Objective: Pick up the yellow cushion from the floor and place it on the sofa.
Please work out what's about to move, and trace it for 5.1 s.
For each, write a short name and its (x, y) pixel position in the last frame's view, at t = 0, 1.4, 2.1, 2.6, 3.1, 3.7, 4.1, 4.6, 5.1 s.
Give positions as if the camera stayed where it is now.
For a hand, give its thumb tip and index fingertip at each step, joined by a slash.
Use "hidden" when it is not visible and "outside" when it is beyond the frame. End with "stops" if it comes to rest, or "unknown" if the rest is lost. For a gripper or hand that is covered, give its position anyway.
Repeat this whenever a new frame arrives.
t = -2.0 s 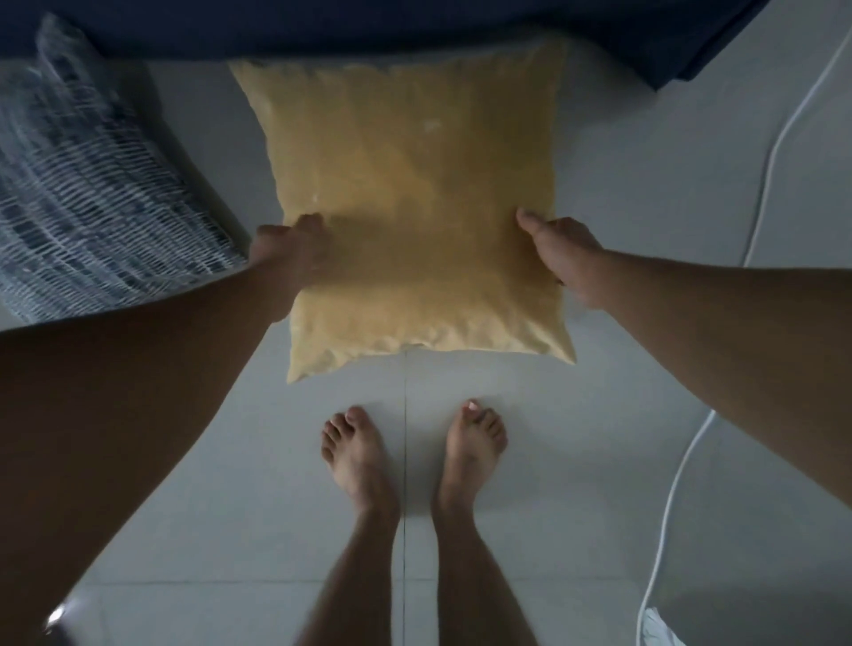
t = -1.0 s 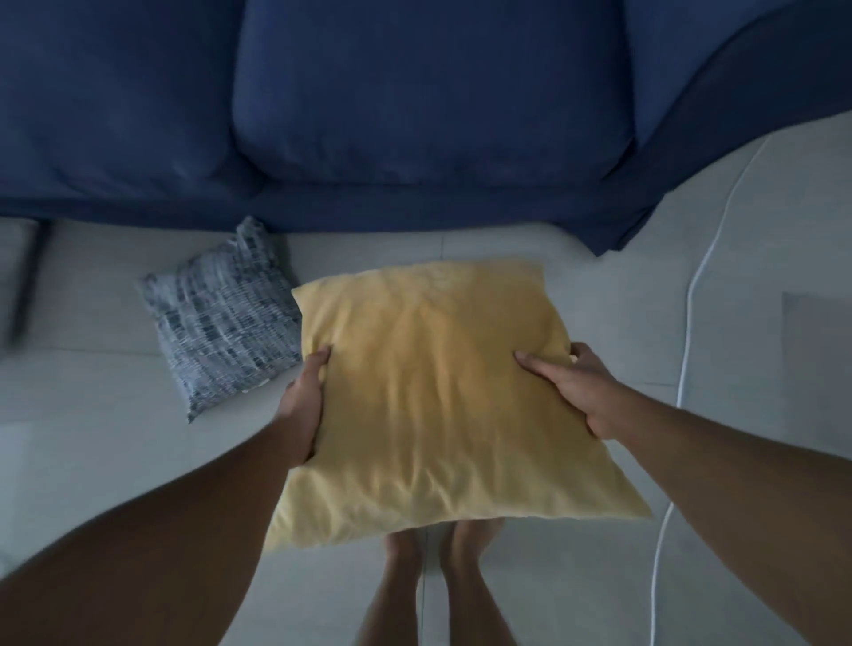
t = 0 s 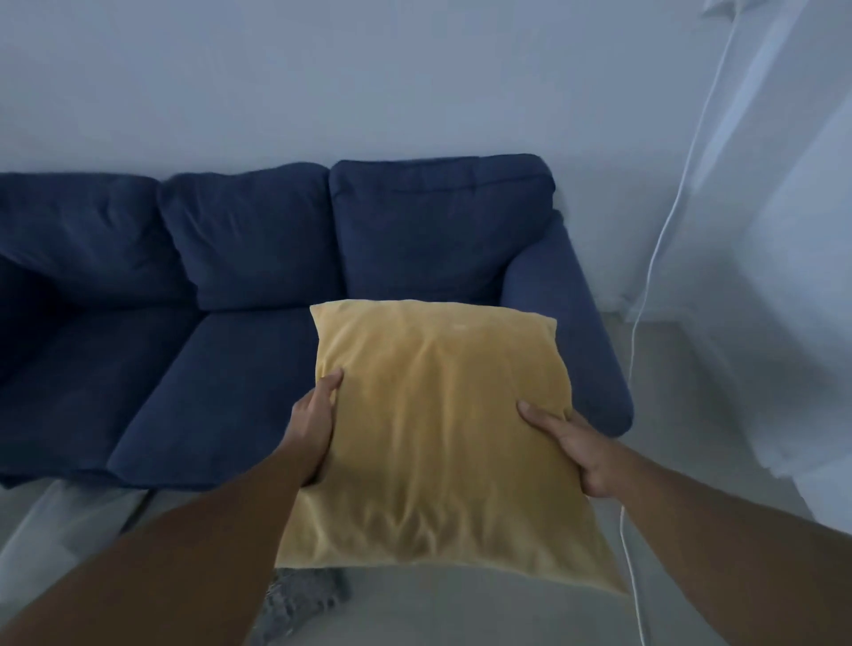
yellow cushion: (442, 437) (420, 216) (437, 237) (432, 261) (428, 260) (432, 258) (430, 259) (430, 260) (422, 259)
left hand: (337, 367)/(353, 389) (331, 162)/(348, 178) (382, 187)/(387, 215) (381, 237)/(387, 242) (369, 224)/(365, 241) (375, 205)/(353, 191) (422, 244)/(424, 213) (412, 240)/(422, 205) (385, 209)/(375, 196)
right hand: (517, 402)/(531, 399) (472, 148)/(491, 188) (482, 220)/(496, 210) (476, 251)/(485, 235) (476, 220)/(494, 224) (485, 213)/(503, 198) (445, 235)/(451, 216) (445, 229)/(455, 216) (474, 215)/(479, 209)

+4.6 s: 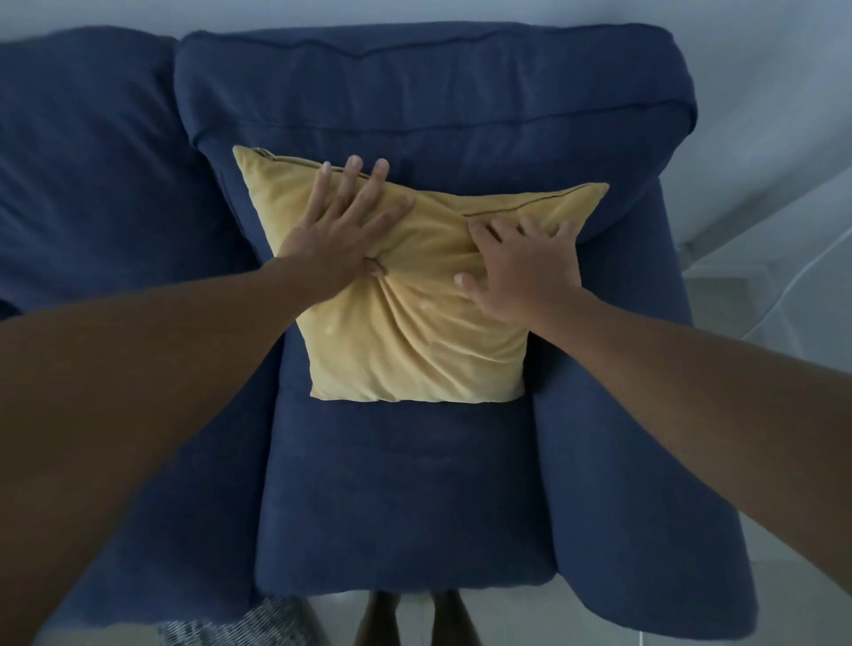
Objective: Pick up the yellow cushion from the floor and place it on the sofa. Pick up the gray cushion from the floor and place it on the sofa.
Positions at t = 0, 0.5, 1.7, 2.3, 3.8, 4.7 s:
gray patterned cushion: (246, 627) (246, 627) (246, 627) (246, 627) outside outside
left hand: (383, 269)/(403, 190) (315, 215)/(287, 167) (6, 621)/(2, 611) outside outside outside
right hand: (457, 269)/(478, 220) (526, 233)/(531, 201) (76, 488)/(91, 436) outside (187, 618)/(190, 611) outside/(176, 629)

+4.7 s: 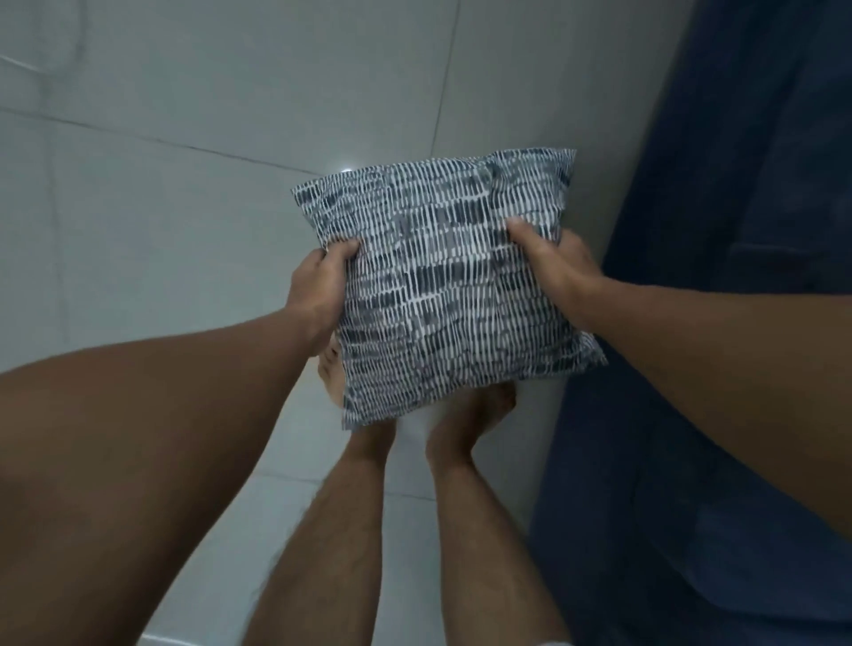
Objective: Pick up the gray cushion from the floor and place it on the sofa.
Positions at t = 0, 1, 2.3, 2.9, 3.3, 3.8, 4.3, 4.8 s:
gray patterned cushion: (446, 282) (418, 2) hidden hidden hidden hidden hidden hidden

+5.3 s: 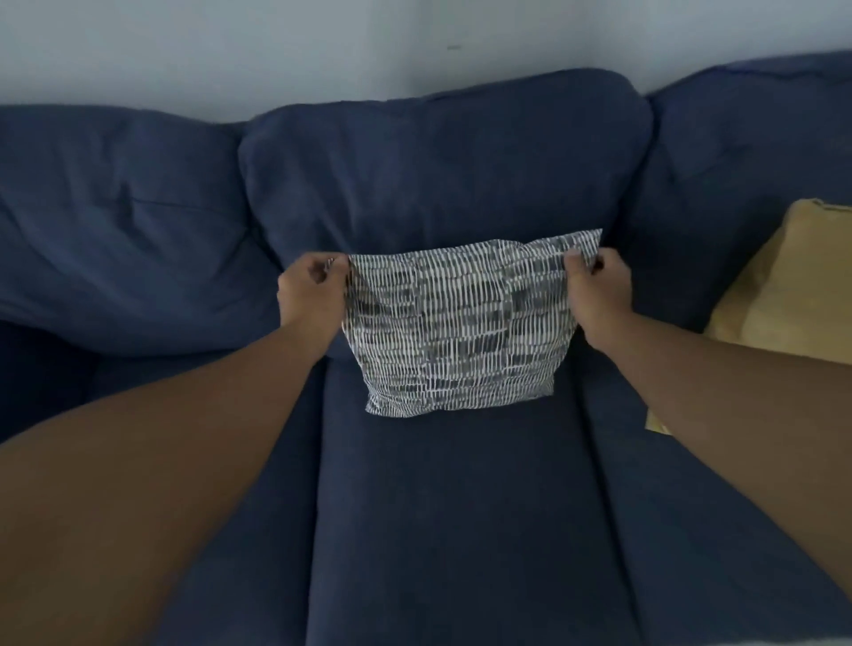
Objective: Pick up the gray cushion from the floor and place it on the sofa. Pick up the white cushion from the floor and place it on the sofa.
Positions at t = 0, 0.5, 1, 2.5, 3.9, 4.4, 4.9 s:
gray patterned cushion: (459, 326) (453, 322) (475, 324) outside stops
left hand: (341, 256)/(343, 259) (331, 236)/(314, 226) (444, 317)/(436, 260) (389, 450)/(360, 407) outside outside outside
right hand: (577, 251)/(577, 262) (577, 246)/(601, 219) (496, 303)/(506, 251) (541, 412)/(539, 390) outside outside outside/(206, 623)

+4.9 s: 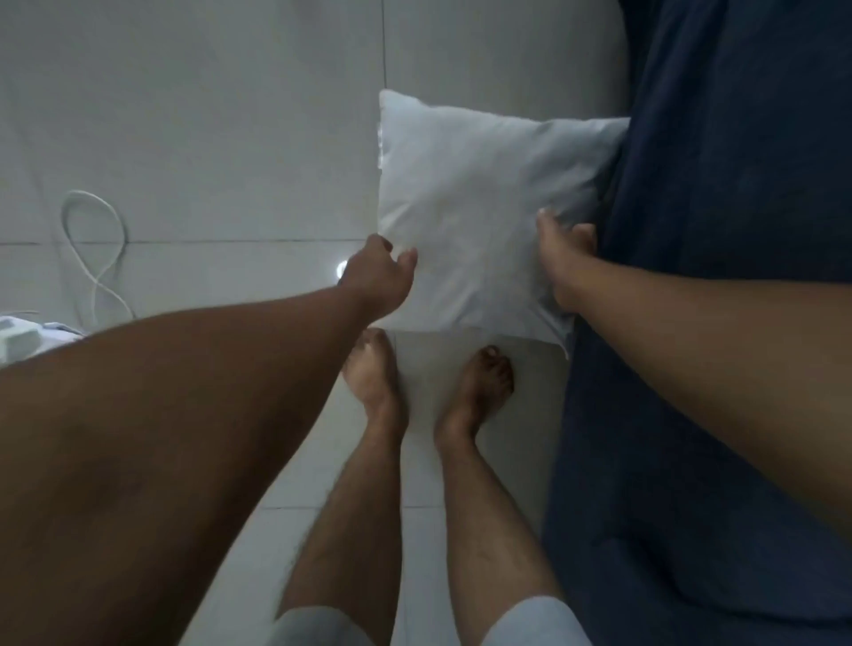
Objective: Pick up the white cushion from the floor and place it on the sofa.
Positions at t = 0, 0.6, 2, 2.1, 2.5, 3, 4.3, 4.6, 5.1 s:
white cushion: (482, 220) (437, 232) hidden hidden hidden hidden hidden hidden hidden
left hand: (413, 247)/(386, 250) (323, 195)/(328, 235) unknown
right hand: (541, 208)/(563, 234) (506, 194)/(517, 230) unknown

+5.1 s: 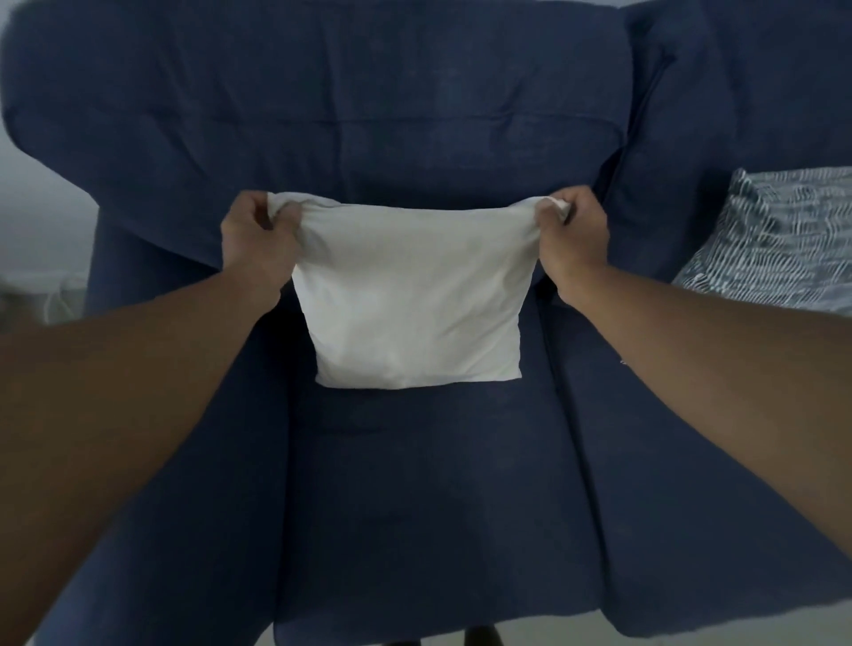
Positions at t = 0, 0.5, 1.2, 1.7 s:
white cushion: (417, 293) (407, 280) (406, 278) (408, 286)
left hand: (290, 202)/(280, 202) (239, 207)/(238, 216) (337, 230)/(340, 176) (254, 226)/(222, 172)
right hand: (550, 207)/(549, 210) (528, 182)/(525, 189) (472, 230)/(472, 190) (559, 209)/(568, 169)

